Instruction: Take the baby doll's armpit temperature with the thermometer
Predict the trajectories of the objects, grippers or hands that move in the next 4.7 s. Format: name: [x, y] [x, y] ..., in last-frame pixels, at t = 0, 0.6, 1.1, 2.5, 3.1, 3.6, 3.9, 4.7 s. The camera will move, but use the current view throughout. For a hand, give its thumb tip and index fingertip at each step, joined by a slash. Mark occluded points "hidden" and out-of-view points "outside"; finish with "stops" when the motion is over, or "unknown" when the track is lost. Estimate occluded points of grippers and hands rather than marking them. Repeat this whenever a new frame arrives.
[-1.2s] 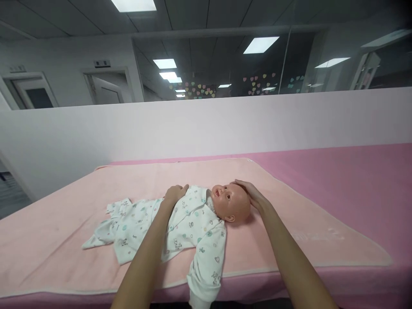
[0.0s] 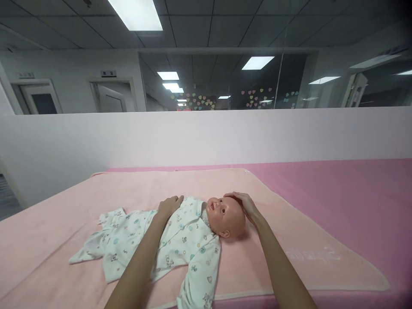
clear thermometer with blue cap: hidden hidden hidden [200, 179] [254, 256] [257, 254] stops
left hand: [184, 197]/[181, 204] [183, 197]/[180, 201] [174, 187]/[174, 182] [186, 194]/[191, 199] [192, 203]/[196, 206] [190, 205]/[196, 205] [191, 206]/[197, 205] [196, 212]/[198, 210]
right hand: [231, 194]/[225, 197] [230, 193]/[225, 197] [228, 195]/[223, 198] [214, 178]/[214, 188] [269, 269]/[264, 266] [199, 225]/[191, 218] [199, 221]/[194, 212] [198, 216]/[200, 205]

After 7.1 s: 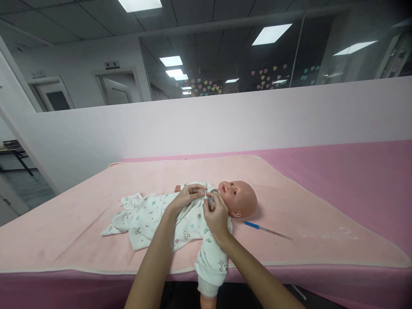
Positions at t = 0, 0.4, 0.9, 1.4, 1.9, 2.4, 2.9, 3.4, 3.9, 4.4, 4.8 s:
left hand: [205, 195]/[207, 190] [205, 195]/[207, 190] [191, 211]/[197, 193] [186, 207]/[189, 193] [189, 208]/[192, 197] [190, 209]/[193, 197] [190, 207]/[191, 191] [191, 208]/[191, 198] [191, 207]/[192, 207] [192, 211]/[193, 206] [173, 212]/[177, 201]
right hand: [208, 200]/[205, 197] [208, 198]/[205, 195] [213, 198]/[208, 194] [191, 206]/[189, 206] [193, 207]/[186, 204] [195, 205]/[188, 204] stops

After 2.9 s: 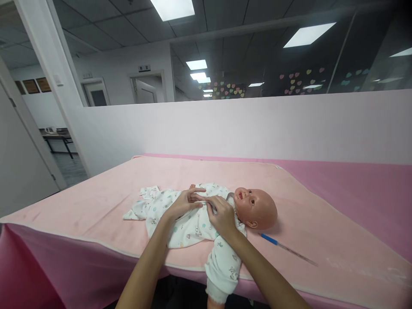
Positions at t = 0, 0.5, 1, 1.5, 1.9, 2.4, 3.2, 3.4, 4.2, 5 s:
left hand: [205, 206]/[207, 190] [205, 207]/[207, 197] [206, 206]/[206, 206] [206, 210]/[207, 205] [188, 208]/[192, 197] [186, 205]/[189, 195] [191, 208]/[193, 198] [191, 207]/[193, 197] [190, 208]/[191, 195] [187, 211]/[191, 194]
right hand: [210, 204]/[204, 202] [210, 203]/[204, 202] [211, 203]/[205, 203] [211, 205]/[204, 206] [212, 206]/[204, 204] [191, 214]/[189, 212] [193, 204]/[190, 205] [193, 205]/[189, 205] stops

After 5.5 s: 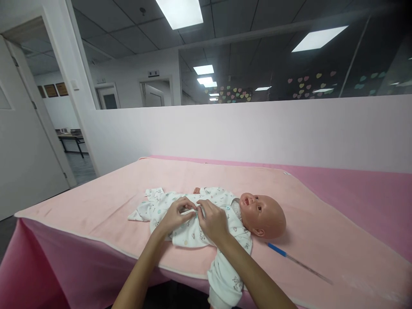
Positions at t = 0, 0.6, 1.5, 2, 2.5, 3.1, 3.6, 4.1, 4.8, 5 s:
clear thermometer with blue cap: [297, 262] [297, 262] [297, 262] [301, 260] [296, 252] [294, 253] [292, 251] [284, 243] [232, 242] [271, 208]
left hand: [195, 213]/[197, 211] [191, 207]/[191, 204] [185, 206]/[189, 206] [181, 203]/[184, 200] [183, 204]/[185, 202] stops
right hand: [201, 207]/[197, 206] [203, 204]/[201, 205] [297, 250]/[297, 247] [319, 265]/[317, 267] [297, 240]/[305, 259] [286, 246]/[289, 260] [279, 246]/[288, 265] [277, 236]/[270, 244] [233, 213]/[246, 227] [245, 197]/[240, 219]

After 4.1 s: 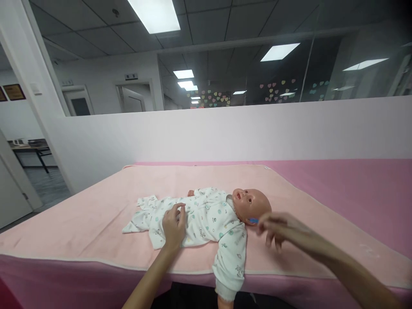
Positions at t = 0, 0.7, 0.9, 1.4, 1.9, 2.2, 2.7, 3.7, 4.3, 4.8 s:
clear thermometer with blue cap: [274, 224] [236, 228] [261, 196] [274, 181] [255, 190] [257, 176] [254, 175] [268, 193] [273, 162] [299, 235]
left hand: [183, 208]/[185, 207] [182, 209]/[184, 206] [183, 209]/[185, 207] [184, 210]/[186, 208] [184, 210]/[187, 209] [185, 210]/[187, 209] [185, 210]/[187, 209] [184, 210]/[187, 209] [185, 210]/[187, 210] [175, 209]/[173, 204]
right hand: [267, 221]/[262, 229] [232, 206]/[244, 216] [240, 191]/[238, 210] [257, 176]/[249, 185] [243, 184]/[242, 194] [239, 183]/[240, 187] [251, 165]/[248, 170] [249, 184]/[241, 195] [260, 159]/[256, 165] [287, 223]/[286, 230]

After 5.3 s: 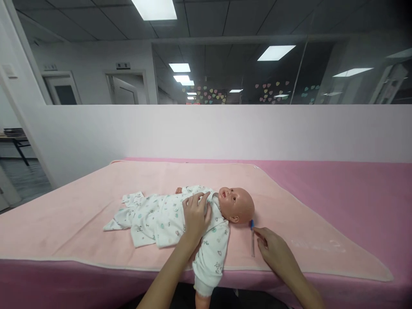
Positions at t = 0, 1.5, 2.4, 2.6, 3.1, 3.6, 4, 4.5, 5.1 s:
left hand: [208, 205]/[211, 196] [205, 206]/[207, 203] [205, 204]/[207, 203] [206, 206]/[209, 203] [205, 207]/[207, 211] [205, 208]/[207, 216] [206, 208]/[207, 212] [207, 208]/[206, 202] [201, 207]/[200, 205]
right hand: [261, 239]/[252, 231] [210, 206]/[206, 197] [211, 204]/[205, 198] [211, 204]/[206, 198] [211, 205]/[206, 199] [211, 204]/[208, 199] [211, 204]/[211, 200] [213, 204]/[213, 205] [215, 203]/[213, 203]

